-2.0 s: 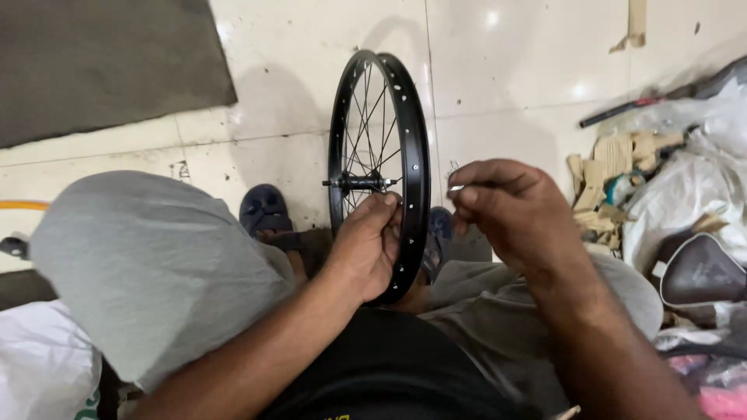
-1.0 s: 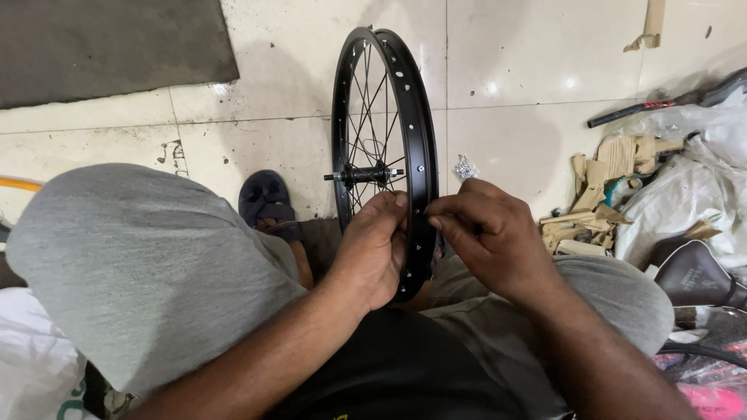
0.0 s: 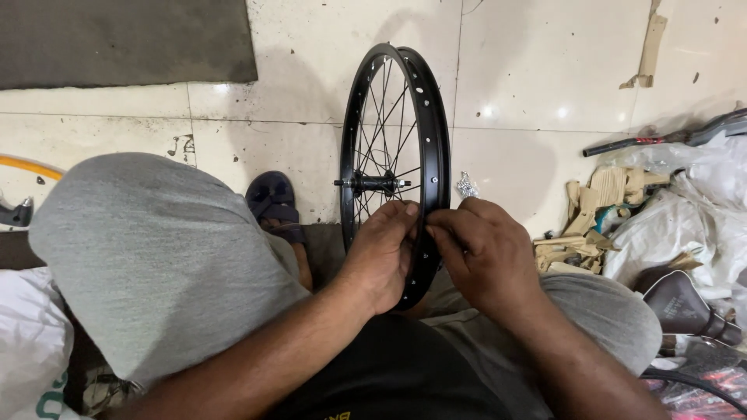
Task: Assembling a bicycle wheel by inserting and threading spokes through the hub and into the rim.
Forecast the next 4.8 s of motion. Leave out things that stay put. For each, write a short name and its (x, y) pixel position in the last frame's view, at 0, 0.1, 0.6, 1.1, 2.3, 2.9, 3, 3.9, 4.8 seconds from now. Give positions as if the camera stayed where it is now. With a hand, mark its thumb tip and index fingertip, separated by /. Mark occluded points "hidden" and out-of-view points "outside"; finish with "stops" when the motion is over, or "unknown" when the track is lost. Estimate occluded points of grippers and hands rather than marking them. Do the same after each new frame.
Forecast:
black spoked bicycle wheel: (394, 178) (393, 179) (400, 188) (418, 182) (407, 156) (412, 158) stops
left hand: (413, 205)/(415, 218) (412, 205)/(415, 217) (417, 211)/(423, 220) (447, 186)/(453, 180) (453, 179)/(459, 176) (450, 183)/(458, 177) (447, 180)/(454, 181) (449, 180)/(456, 178) (438, 164)/(443, 158)
right hand: (433, 230)/(436, 220) (432, 230)/(436, 219) (432, 218)/(433, 195) (486, 178)/(471, 172) (482, 170)/(474, 183) (493, 177)/(471, 184) (495, 177)/(473, 184) (493, 178)/(480, 178) (491, 177)/(477, 178)

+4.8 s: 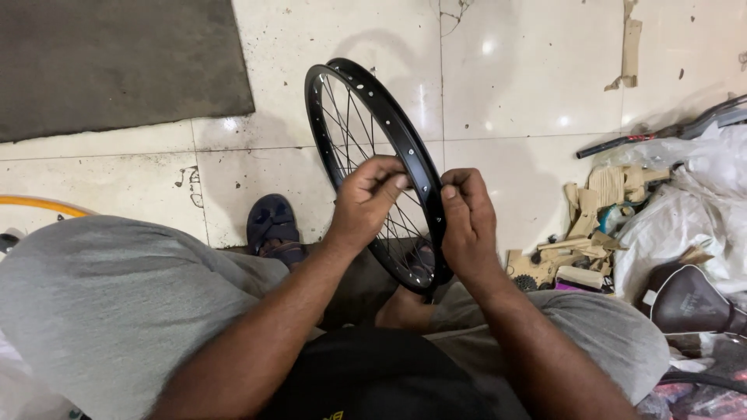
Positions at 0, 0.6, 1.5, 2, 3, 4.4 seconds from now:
black spoked bicycle wheel: (376, 177) (379, 183) (401, 206) (415, 208) (411, 209) (417, 214)
left hand: (403, 177)/(407, 171) (403, 167)/(411, 165) (420, 207)/(428, 204) (448, 232)/(457, 228) (448, 241)/(465, 234) (452, 233)/(457, 231)
right hand: (452, 187)/(440, 188) (446, 202)/(435, 201) (469, 272)/(458, 279) (554, 205)/(547, 198) (600, 185)/(598, 183) (474, 242)/(473, 235)

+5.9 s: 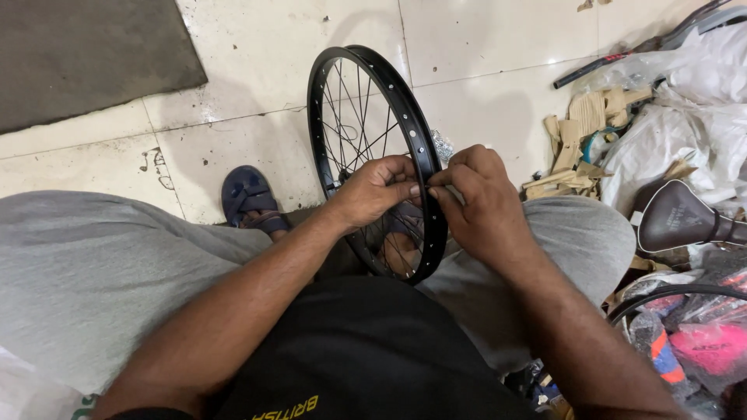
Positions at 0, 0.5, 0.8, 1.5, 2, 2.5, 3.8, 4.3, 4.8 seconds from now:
black spoked bicycle wheel: (377, 166) (376, 165) (366, 154) (355, 152) stops
left hand: (420, 187)/(425, 185) (416, 184)/(423, 180) (400, 143)/(409, 140) (389, 129)/(394, 128) (387, 126)/(397, 131) (384, 125)/(397, 125) (387, 134)/(392, 125) (387, 129)/(397, 133) (387, 132)/(394, 126)
right hand: (433, 193)/(437, 183) (429, 190)/(434, 177) (413, 194)/(431, 142) (399, 179)/(408, 136) (395, 177)/(406, 138) (389, 180)/(394, 130) (390, 184)/(410, 126) stops

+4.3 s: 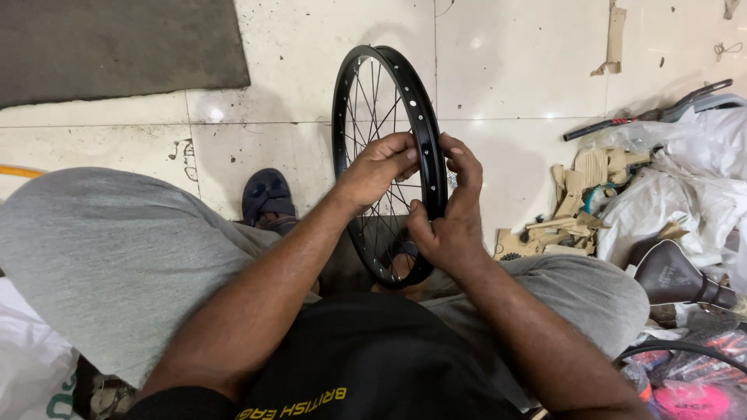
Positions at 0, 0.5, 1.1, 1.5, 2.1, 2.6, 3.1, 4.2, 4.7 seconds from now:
black spoked bicycle wheel: (390, 167) (389, 167) (390, 167) (388, 167) (410, 149) (383, 86) (360, 89) (352, 95) (374, 53)
left hand: (418, 152)/(426, 157) (420, 154)/(427, 150) (417, 152)/(428, 155) (415, 149)/(426, 153) (335, 69)/(345, 67) (317, 55)/(326, 52) (321, 60)/(330, 60) (333, 61)/(340, 57) (341, 90)/(297, 79)
right hand: (422, 201)/(456, 148) (421, 201)/(454, 147) (421, 201)/(452, 149) (420, 202)/(451, 148) (450, 146)/(460, 125) (344, 172)/(338, 151) (348, 196)/(351, 170) (408, 152)/(404, 157) (436, 99)/(442, 88)

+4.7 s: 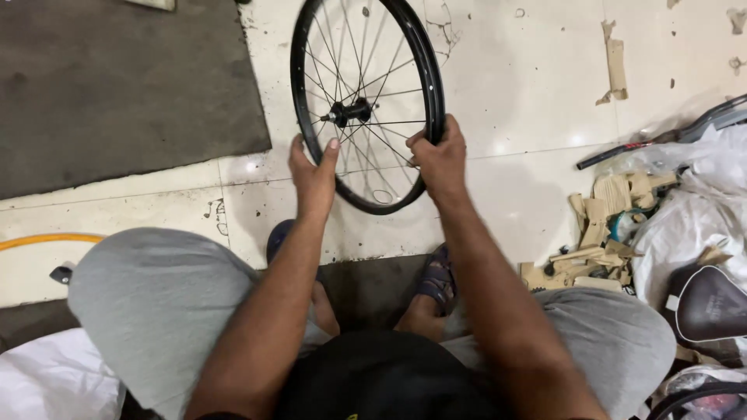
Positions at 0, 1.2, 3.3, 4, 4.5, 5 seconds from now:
black spoked bicycle wheel: (365, 105) (557, 107) outside stops
bare black wheel rim: (703, 402) (703, 402) (723, 385) outside outside (515, 162)
left hand: (334, 141)/(297, 136) (366, 157)/(350, 132) unknown
right hand: (419, 140)/(423, 129) (699, 176)/(719, 145) (585, 320)/(605, 330) (644, 315)/(648, 322) (643, 275)/(633, 255) (593, 267)/(573, 258)

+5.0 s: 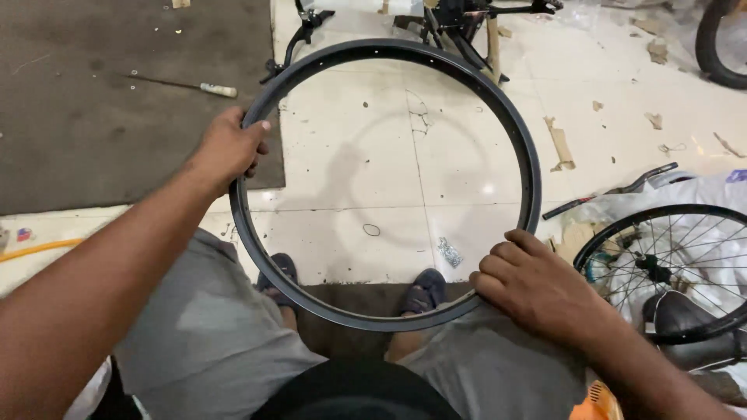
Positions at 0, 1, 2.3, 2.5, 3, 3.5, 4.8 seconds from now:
bare black wheel rim: (384, 184) (393, 180) (415, 149) (413, 151) (442, 147) (403, 152) (355, 247)
left hand: (268, 123)/(260, 127) (302, 170)/(292, 165) (271, 141)/(261, 137) (268, 141)/(256, 137) (264, 134)/(254, 125) (268, 141)/(267, 123) (292, 225)/(289, 218)
right hand: (495, 285)/(477, 278) (502, 206)/(507, 197) (519, 192)/(524, 181) (514, 195)/(518, 186) (547, 201)/(554, 188) (493, 200)/(495, 189) (419, 251)/(421, 254)

